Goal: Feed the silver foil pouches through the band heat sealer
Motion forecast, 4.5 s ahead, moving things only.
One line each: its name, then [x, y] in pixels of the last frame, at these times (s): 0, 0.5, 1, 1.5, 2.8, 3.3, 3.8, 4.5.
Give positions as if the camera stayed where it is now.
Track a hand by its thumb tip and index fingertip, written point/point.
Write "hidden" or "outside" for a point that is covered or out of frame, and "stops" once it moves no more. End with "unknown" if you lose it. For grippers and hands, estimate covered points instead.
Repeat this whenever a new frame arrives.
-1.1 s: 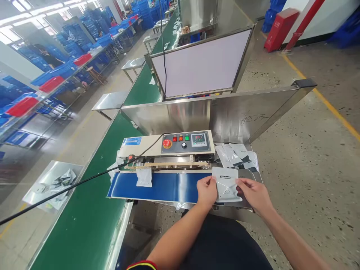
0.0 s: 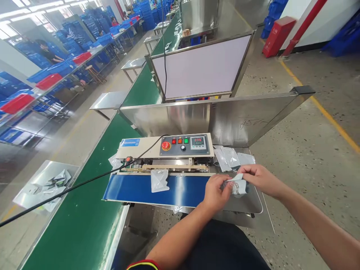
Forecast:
silver foil pouch: [238, 184] [222, 185] [189, 180] [162, 179] [162, 179] hidden hidden hidden
silver foil pouch: [246, 160] [246, 160] [241, 158] [240, 178] [169, 181] [169, 181] [169, 181] hidden
silver foil pouch: hidden hidden hidden hidden [254, 164] [229, 188] [202, 180] [164, 179]
left hand: [233, 183]/[233, 180] [213, 177]/[215, 186] [178, 179]/[177, 177] [230, 178]/[231, 173] [206, 182]/[207, 178] [221, 182]/[225, 192] [195, 174]/[196, 180] [203, 194]/[204, 189]
right hand: [238, 175]/[243, 181] [227, 181]/[227, 186] [234, 160]/[239, 164] unknown

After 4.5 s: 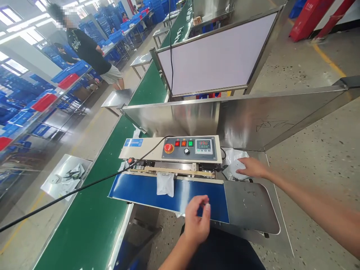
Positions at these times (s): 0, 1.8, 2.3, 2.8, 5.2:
silver foil pouch: [238, 168] hidden hidden [275, 195] [62, 247]
silver foil pouch: hidden hidden hidden [148, 189] [100, 213]
silver foil pouch: hidden hidden hidden [151, 198] [82, 238]
left hand: [207, 205]/[209, 199] [226, 170]/[229, 170] [265, 188]/[266, 187] [259, 201]/[272, 191] [109, 206]/[112, 209]
right hand: [238, 170]/[243, 170] [228, 174]/[225, 174] unknown

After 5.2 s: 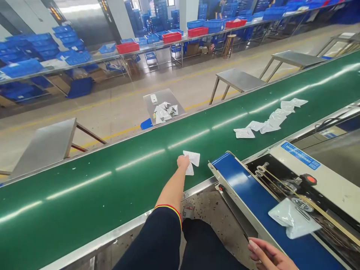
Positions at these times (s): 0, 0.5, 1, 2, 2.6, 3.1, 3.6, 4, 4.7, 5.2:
silver foil pouch: [192, 157] outside outside outside outside outside outside hidden hidden hidden
silver foil pouch: [189, 169] outside hidden outside hidden outside outside outside stops
left hand: [188, 155]/[187, 159] [276, 233]/[260, 226] outside outside outside outside outside unknown

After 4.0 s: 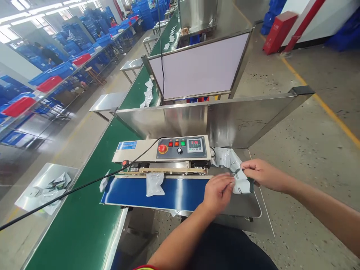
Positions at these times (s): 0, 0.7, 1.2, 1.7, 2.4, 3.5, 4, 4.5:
silver foil pouch: [242, 182] [206, 183] [174, 184] [174, 184] [174, 184] hidden hidden hidden
silver foil pouch: [224, 157] [224, 157] [224, 158] [229, 189] [186, 185] [126, 182] [126, 182] hidden
silver foil pouch: [236, 160] [236, 160] [236, 160] [236, 160] [232, 161] [210, 186] [176, 185] [149, 184]
silver foil pouch: hidden hidden [215, 158] [215, 158] [215, 158] [215, 158] [216, 156] [246, 188]
left hand: [231, 183]/[235, 180] [197, 177]/[200, 183] [196, 189]/[199, 186] [221, 183]/[226, 193] [177, 187]/[178, 186] [201, 177]/[202, 189] [179, 191]/[183, 189] [234, 186]/[237, 187]
right hand: [239, 170]/[251, 178] [214, 173]/[219, 180] [231, 160]/[236, 163] unknown

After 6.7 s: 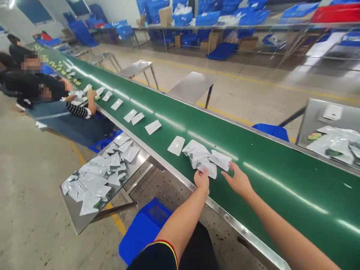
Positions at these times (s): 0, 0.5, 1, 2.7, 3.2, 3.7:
silver foil pouch: [208, 168] [189, 178] hidden hidden hidden hidden
silver foil pouch: [176, 146] [176, 146] [185, 149] hidden hidden hidden
bunch of silver foil pouches: [196, 153] [196, 153] [205, 158] hidden hidden hidden
left hand: [206, 169]/[205, 170] [189, 171]/[186, 170] [190, 147]/[182, 142] unknown
right hand: [223, 173]/[227, 163] [221, 156]/[221, 150] [207, 172]/[197, 163] unknown

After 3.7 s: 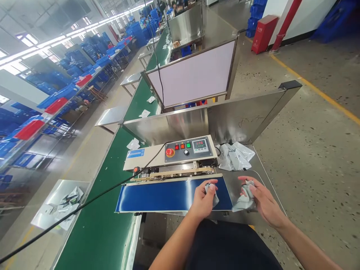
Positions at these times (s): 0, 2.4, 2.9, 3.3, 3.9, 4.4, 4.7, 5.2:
silver foil pouch: [245, 197] hidden [235, 194] [225, 186] [222, 183] [189, 187] [173, 187] [173, 187]
silver foil pouch: [212, 195] [211, 191] [184, 186] [121, 190] [121, 190] [121, 190] [121, 190] hidden
silver foil pouch: hidden hidden hidden hidden [242, 155] [239, 159] [238, 172] [232, 185]
left hand: [215, 184]/[218, 183] [218, 181]/[218, 191] [203, 188]/[201, 183] [218, 184]/[224, 185] unknown

